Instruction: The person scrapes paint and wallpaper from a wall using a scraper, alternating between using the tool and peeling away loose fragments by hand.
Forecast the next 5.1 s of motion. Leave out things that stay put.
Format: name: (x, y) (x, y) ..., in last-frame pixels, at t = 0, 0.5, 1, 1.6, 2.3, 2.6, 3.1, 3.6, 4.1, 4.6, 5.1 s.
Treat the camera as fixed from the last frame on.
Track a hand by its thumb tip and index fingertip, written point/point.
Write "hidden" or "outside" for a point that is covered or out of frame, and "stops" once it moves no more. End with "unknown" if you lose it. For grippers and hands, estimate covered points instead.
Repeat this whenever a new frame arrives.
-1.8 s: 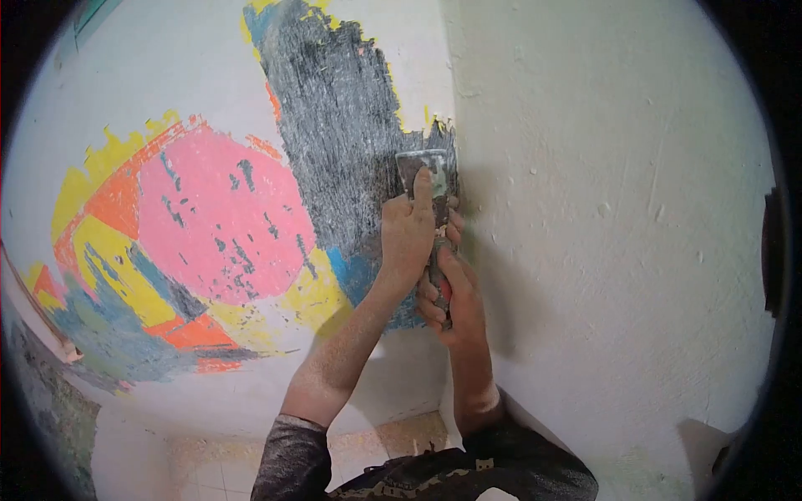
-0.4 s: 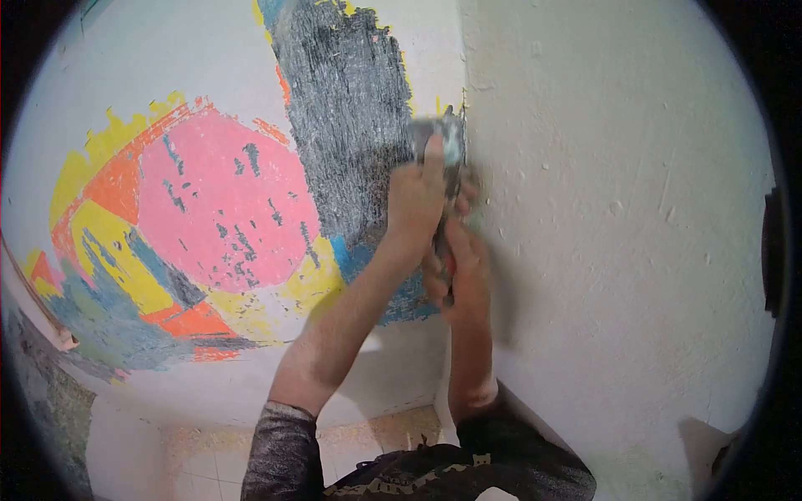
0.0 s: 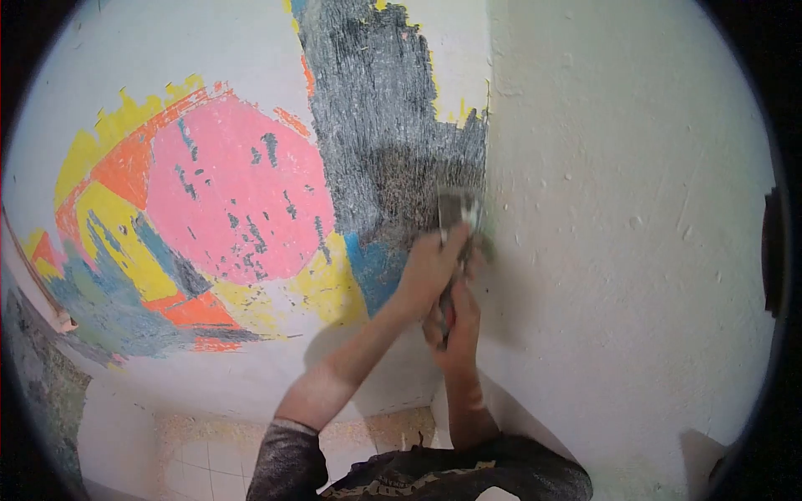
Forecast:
metal paint scraper with grey and red handle: (457, 232) (467, 278) (524, 199) (495, 196) (503, 199) (496, 202) (489, 155) (493, 152) (443, 231) (446, 192) (447, 166)
left hand: (464, 225)/(469, 255) (412, 332)/(419, 321) (402, 235)/(413, 212) (396, 245)/(411, 227) (406, 239)/(423, 221) (412, 242)/(428, 224) (414, 238)/(429, 221) (415, 240)/(430, 223) (459, 214)/(479, 216) (463, 168)/(479, 185) (462, 146)/(478, 166)
right hand: (460, 284)/(441, 290) (459, 315)/(469, 287) (484, 230)/(512, 208) (468, 226)/(491, 204) (476, 229)/(498, 202) (477, 233)/(505, 207) (478, 190)/(504, 157) (481, 189)/(501, 158) (471, 272)/(435, 278) (473, 256)/(447, 261) (478, 249)/(454, 252)

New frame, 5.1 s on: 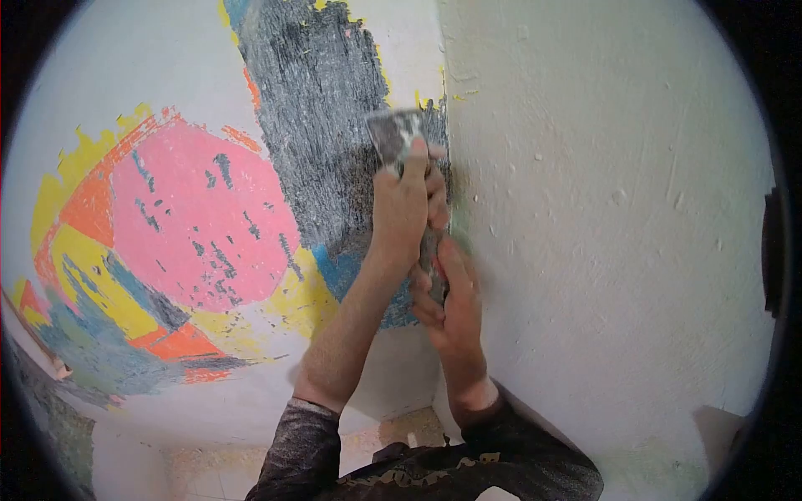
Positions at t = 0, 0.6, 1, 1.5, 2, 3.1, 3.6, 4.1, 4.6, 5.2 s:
metal paint scraper with grey and red handle: (407, 163) (405, 183) (409, 186) (411, 147) (414, 128) (427, 181) (424, 139) (421, 139) (426, 178) (421, 149)
left hand: (421, 140)/(441, 159) (422, 169)/(437, 186) (426, 165)/(442, 181) (429, 135)/(443, 149) (428, 99)/(450, 120) (442, 161)/(452, 192) (444, 121)/(458, 150) (442, 118)/(456, 144) (445, 154)/(456, 182) (441, 125)/(452, 151)
right hand: (452, 246)/(426, 253) (447, 256)/(425, 264) (454, 254)/(431, 261) (454, 228)/(434, 238) (450, 219)/(429, 218) (453, 250)/(435, 244) (463, 223)/(445, 222) (460, 229)/(442, 236) (466, 243)/(443, 252) (465, 229)/(442, 243)

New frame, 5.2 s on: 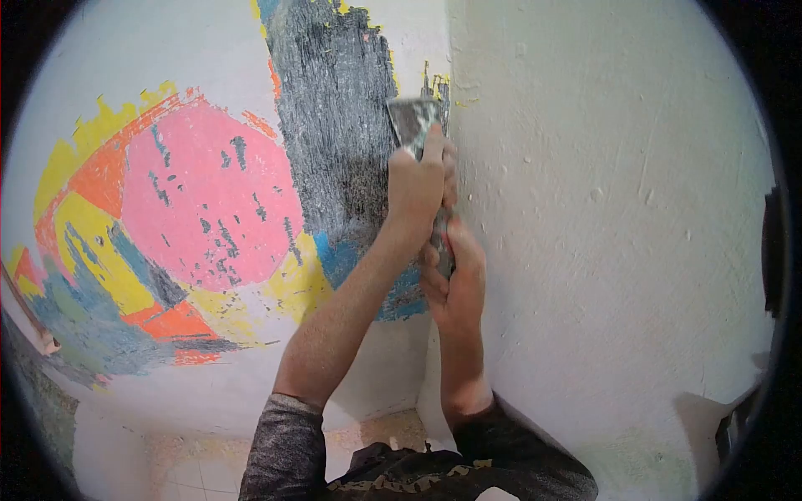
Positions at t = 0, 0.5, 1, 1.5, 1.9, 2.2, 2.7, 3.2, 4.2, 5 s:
metal paint scraper with grey and red handle: (424, 148) (420, 155) (424, 126) (415, 154) (420, 144) (419, 156) (427, 105) (423, 124) (424, 100) (419, 324)
left hand: (443, 128)/(451, 152) (440, 135)/(451, 155) (432, 106)/(447, 127) (433, 133)/(441, 153) (442, 126)/(450, 148) (440, 136)/(445, 159) (449, 88)/(461, 113) (447, 110)/(453, 136) (448, 92)/(450, 115) (392, 219)/(396, 199)
right hand: (458, 223)/(437, 234) (458, 222)/(438, 234) (459, 204)/(436, 211) (449, 216)/(430, 224) (455, 215)/(434, 218) (447, 222)/(426, 225) (460, 191)/(433, 194) (435, 216)/(421, 197) (436, 187)/(418, 185) (418, 349)/(415, 342)

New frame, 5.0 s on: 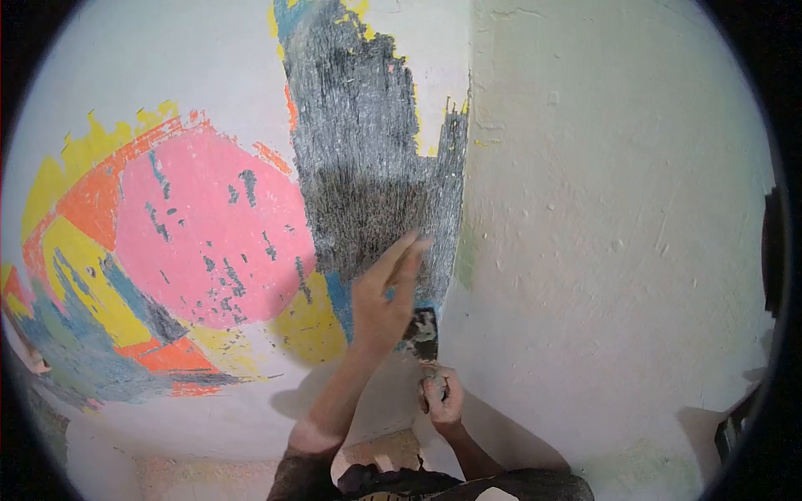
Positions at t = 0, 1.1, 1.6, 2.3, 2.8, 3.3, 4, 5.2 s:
metal paint scraper with grey and red handle: (427, 356) (443, 233) (429, 242) (435, 187) (434, 239) (438, 229) (432, 233) (430, 194)
left hand: (412, 260)/(414, 239) (436, 207)/(461, 210) (447, 212)/(470, 206) (456, 171)/(474, 167) (458, 222)/(467, 217) (459, 214)/(469, 211) (452, 215)/(465, 212) (449, 183)/(464, 173)
right hand: (428, 380)/(424, 373) (435, 295)/(448, 256) (431, 300)/(440, 263) (436, 269)/(447, 226) (437, 303)/(446, 265) (440, 288)/(451, 253) (440, 299)/(448, 260) (443, 262)/(447, 222)

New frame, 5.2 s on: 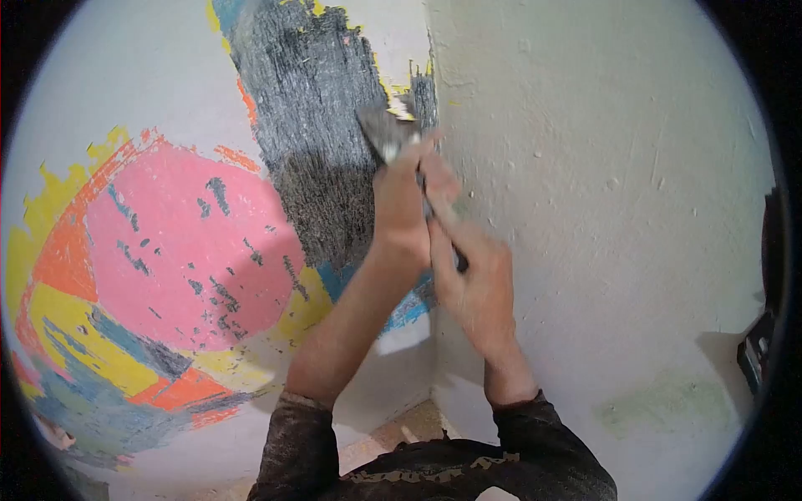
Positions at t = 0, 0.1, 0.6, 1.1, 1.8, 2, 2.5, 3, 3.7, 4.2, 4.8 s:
metal paint scraper with grey and red handle: (409, 163) (406, 140) (412, 155) (406, 104) (401, 120) (385, 49) (433, 351) (440, 320) (418, 270) (395, 156) (401, 139)
left hand: (426, 148)/(439, 135) (430, 120)/(446, 107) (437, 135)/(445, 123) (428, 80)/(418, 96) (421, 104)/(411, 110) (415, 32)/(410, 39) (430, 333)/(436, 328) (411, 303)/(427, 288) (426, 246)/(435, 242) (413, 130)/(430, 142) (423, 111)/(438, 124)
right hand: (436, 229)/(433, 188) (442, 220)/(439, 177) (435, 231)/(436, 189) (437, 174)/(432, 137) (427, 194)/(430, 156) (419, 127)/(419, 85) (439, 384)/(448, 367) (450, 351)/(435, 358) (455, 302)/(424, 309) (439, 230)/(408, 221) (456, 210)/(424, 212)

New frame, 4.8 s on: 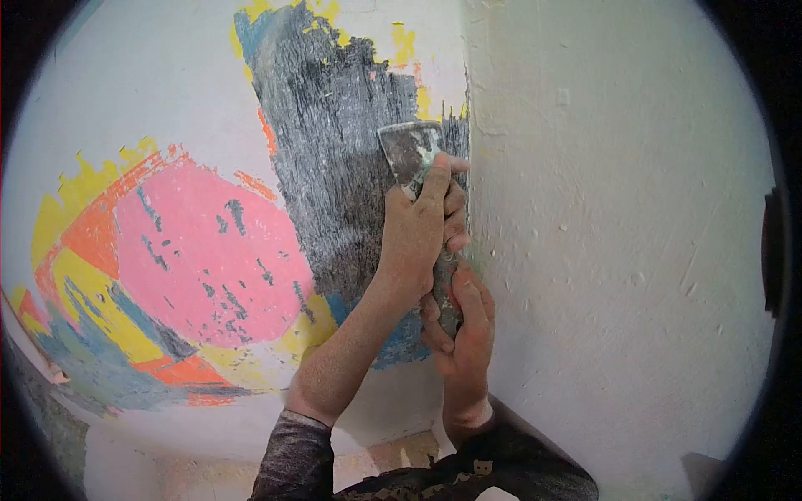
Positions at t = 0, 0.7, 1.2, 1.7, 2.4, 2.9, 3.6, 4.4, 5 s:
metal paint scraper with grey and red handle: (422, 187) (416, 200) (423, 189) (425, 196) (428, 184) (434, 186) (432, 198) (435, 165) (434, 167)
left hand: (448, 160)/(465, 174) (442, 175)/(457, 184) (452, 163)/(464, 174) (448, 171)/(469, 184) (456, 161)/(469, 170) (461, 161)/(474, 171) (458, 175)/(470, 185) (461, 138)/(476, 148) (460, 145)/(472, 147)
right hand: (467, 270)/(435, 266) (461, 280)/(430, 273) (466, 273)/(437, 265) (469, 276)/(441, 270) (471, 273)/(444, 269) (473, 270)/(446, 265) (474, 277)/(446, 279) (481, 248)/(455, 252) (483, 251)/(460, 253)

